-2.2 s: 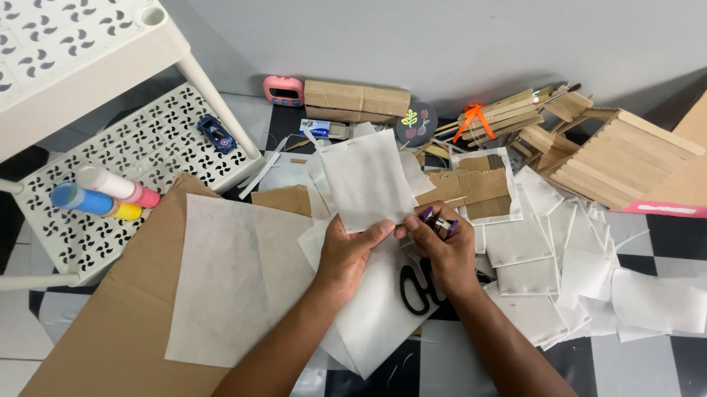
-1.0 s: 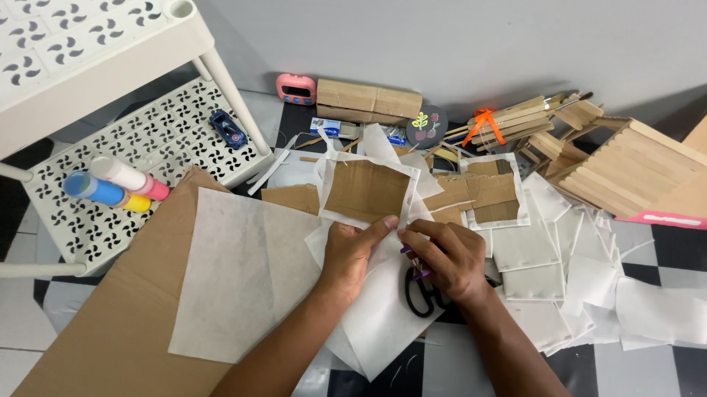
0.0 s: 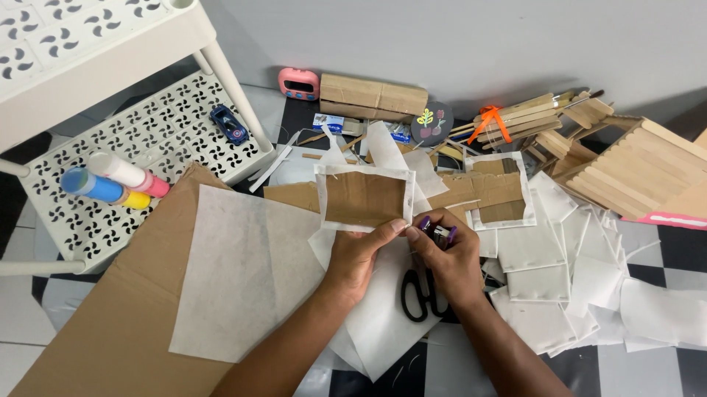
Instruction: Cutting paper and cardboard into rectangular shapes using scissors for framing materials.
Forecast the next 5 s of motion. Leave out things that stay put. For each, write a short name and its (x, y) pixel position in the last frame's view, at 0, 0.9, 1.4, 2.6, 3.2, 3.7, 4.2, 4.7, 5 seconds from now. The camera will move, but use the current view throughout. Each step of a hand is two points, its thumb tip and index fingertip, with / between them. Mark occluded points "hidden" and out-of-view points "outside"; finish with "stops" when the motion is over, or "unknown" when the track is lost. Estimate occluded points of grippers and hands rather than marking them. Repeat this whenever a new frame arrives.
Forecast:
white paper-covered cardboard rectangle: (365, 198) (367, 203) (392, 186) (366, 182) (366, 184) (365, 184) (373, 183) (373, 187) (373, 190)
small purple stapler: (437, 232) (439, 228) (434, 255) (415, 219) (412, 223) (410, 224) (419, 222) stops
left hand: (404, 224)/(393, 195) (411, 221)/(392, 201) (393, 222)/(404, 211) (405, 215)/(393, 209) (404, 216)/(393, 204) (402, 217)/(391, 203) (404, 223)/(397, 200) (416, 233)/(408, 228) (408, 225)/(405, 223)
right hand: (407, 229)/(411, 228) (410, 230)/(412, 228) (427, 239)/(427, 228) (408, 232)/(415, 208) (407, 234)/(411, 216) (407, 234)/(410, 218) (417, 231)/(415, 217) stops

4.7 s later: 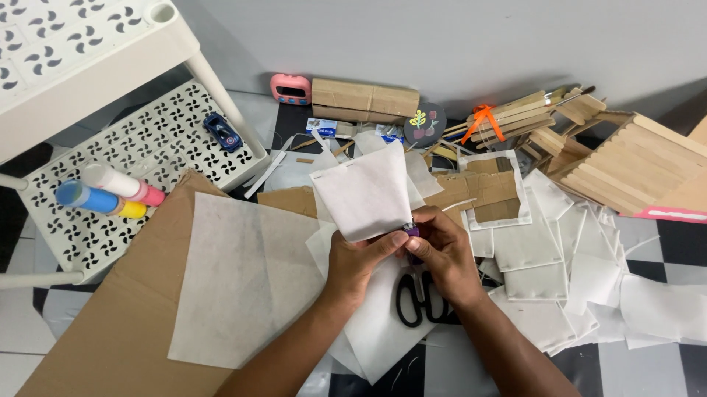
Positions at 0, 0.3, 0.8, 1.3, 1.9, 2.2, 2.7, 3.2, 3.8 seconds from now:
white paper-covered cardboard rectangle: (365, 191) (365, 194) (357, 180) (393, 193) (403, 235) (389, 220) (370, 201) (357, 204) (352, 203)
small purple stapler: (411, 229) (410, 228) (413, 219) (458, 219) (478, 231) (468, 218) (446, 229) (439, 232) (434, 235)
left hand: (408, 236)/(401, 231) (400, 228)/(398, 226) (387, 217)/(385, 203) (408, 233)/(401, 226) (374, 222)/(386, 202) (351, 217)/(304, 172) (400, 231)/(385, 215) (411, 234)/(390, 207) (396, 229)/(379, 209)
right hand: (407, 240)/(404, 225) (408, 236)/(407, 225) (411, 231)/(406, 211) (432, 217)/(438, 205) (462, 239)/(452, 214) (439, 216)/(442, 209) (417, 223)/(427, 220) (414, 227)/(420, 223) (408, 229)/(414, 225)

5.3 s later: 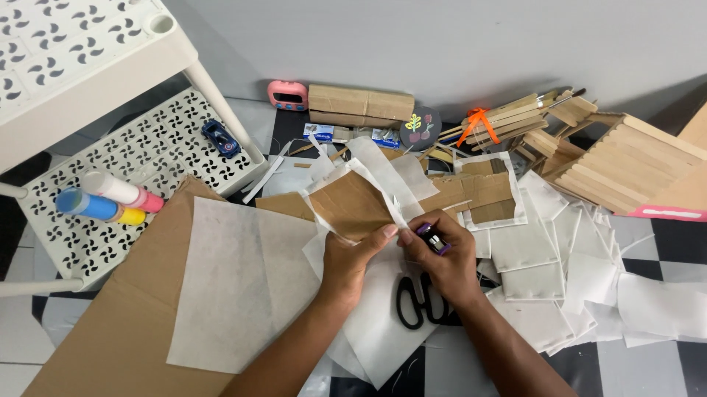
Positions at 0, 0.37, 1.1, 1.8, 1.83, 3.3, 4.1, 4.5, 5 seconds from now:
white paper-covered cardboard rectangle: (352, 204) (373, 198) (365, 179) (378, 191) (379, 192) (395, 198) (395, 212) (403, 207) (367, 173)
small purple stapler: (432, 238) (416, 260) (425, 245) (401, 237) (401, 237) (402, 242) (402, 235) (406, 235) (409, 227)
left hand: (398, 231)/(382, 212) (401, 229)/(387, 230) (383, 218)/(382, 221) (395, 229)/(386, 216) (395, 229)/(386, 215) (397, 232)/(393, 221) (408, 247)/(397, 215) (411, 239)/(403, 217) (369, 212)/(373, 212)
right hand: (399, 233)/(405, 232) (407, 242)/(408, 237) (398, 235)/(411, 222) (395, 251)/(401, 233) (395, 252)/(402, 234) (400, 255)/(410, 242) (403, 236)/(417, 243) (403, 235)/(410, 241) (404, 244)/(406, 219)

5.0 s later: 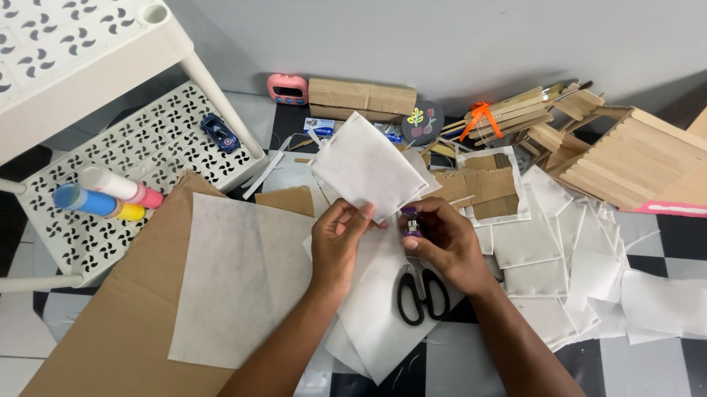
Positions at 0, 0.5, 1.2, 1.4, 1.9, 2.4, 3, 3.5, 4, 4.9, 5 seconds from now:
white paper-covered cardboard rectangle: (368, 168) (371, 168) (370, 219) (365, 218) (381, 224) (394, 238) (396, 242) (403, 242) (404, 217) (406, 196) (405, 191)
small purple stapler: (411, 223) (435, 222) (434, 238) (431, 241) (456, 211) (453, 212) (452, 217) (459, 224) (478, 228) (436, 225) (437, 226)
left hand: (370, 208)/(374, 207) (372, 205)/(374, 208) (381, 223)/(346, 191) (364, 215)/(336, 196) (379, 211)/(364, 198) (378, 216)/(381, 223) (383, 229)/(385, 223) (385, 234)/(393, 227) (393, 216)/(394, 217) (409, 230)/(408, 230) (408, 232)/(413, 231)
right hand: (406, 240)/(407, 215) (430, 240)/(432, 197) (440, 204)/(397, 221) (432, 214)/(397, 227) (427, 214)/(433, 204) (427, 218)/(437, 205) (423, 218)/(436, 204) (428, 216)/(444, 207) (450, 207)/(463, 210) (420, 217)/(423, 235) (418, 219)/(423, 236)

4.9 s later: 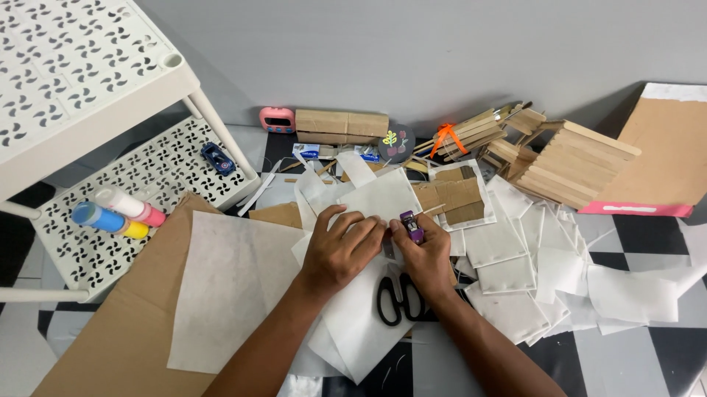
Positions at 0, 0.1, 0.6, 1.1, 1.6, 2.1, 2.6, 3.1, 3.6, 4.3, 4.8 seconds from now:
white paper-covered cardboard rectangle: (381, 201) (380, 197) (378, 203) (384, 194) (375, 199) (368, 194) (364, 189) (366, 194) (367, 196) (350, 180) (374, 195)
small purple stapler: (411, 227) (412, 228) (413, 236) (423, 224) (413, 225) (404, 225) (389, 223) (383, 226) (385, 226) (413, 203) (426, 227)
left hand: (383, 227)/(382, 226) (382, 229)/(386, 227) (375, 225)/(382, 234) (367, 218)/(336, 177) (387, 221)/(378, 220) (380, 218)/(373, 211) (379, 209)/(370, 203) (381, 212)/(371, 209) (377, 214)/(370, 209) (353, 199)/(355, 196) (369, 210)/(360, 196)
right hand: (396, 221)/(401, 237) (395, 223)/(400, 238) (387, 228)/(398, 244) (399, 216)/(396, 233) (393, 222)/(392, 228) (384, 224)/(396, 220) (390, 229)/(392, 213) (384, 235)/(388, 218) (384, 232)/(386, 222) (414, 213)/(415, 194) (413, 236)/(423, 212)

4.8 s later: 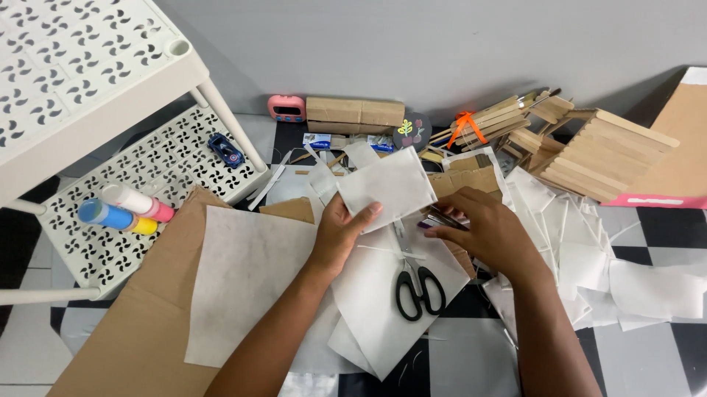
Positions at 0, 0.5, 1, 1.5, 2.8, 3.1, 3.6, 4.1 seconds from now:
white paper-covered cardboard rectangle: (386, 190) (464, 222) (460, 194) (496, 244) (448, 285) (430, 282) (422, 281) (431, 283)
small purple stapler: (440, 222) (438, 273) (435, 329) stops
black-handled scissors: (414, 276) (414, 276) (414, 276) (415, 274) (344, 280) (337, 285) (334, 287) (325, 285)
thin white paper sheets: (378, 296) (378, 296) (386, 292) (380, 292) (302, 289) (296, 292) (292, 292) (289, 290)
torn brown cardboard sheet: (446, 185) (446, 185) (446, 185) (446, 185) (402, 239) (395, 237) (393, 233) (400, 233)
left hand: (381, 206)/(371, 190) (399, 225)/(398, 215) (400, 262)/(388, 217) (371, 270)/(385, 243) (373, 309)/(354, 276) (372, 314)/(348, 278) (372, 312)/(345, 278) (362, 308)/(331, 274)
right hand: (426, 233)/(437, 207) (479, 246)/(508, 213) (457, 240)/(470, 210) (493, 290)/(512, 268) (473, 281)/(474, 265) (456, 274)/(456, 272) (452, 274)/(453, 279) (463, 272)/(461, 273)

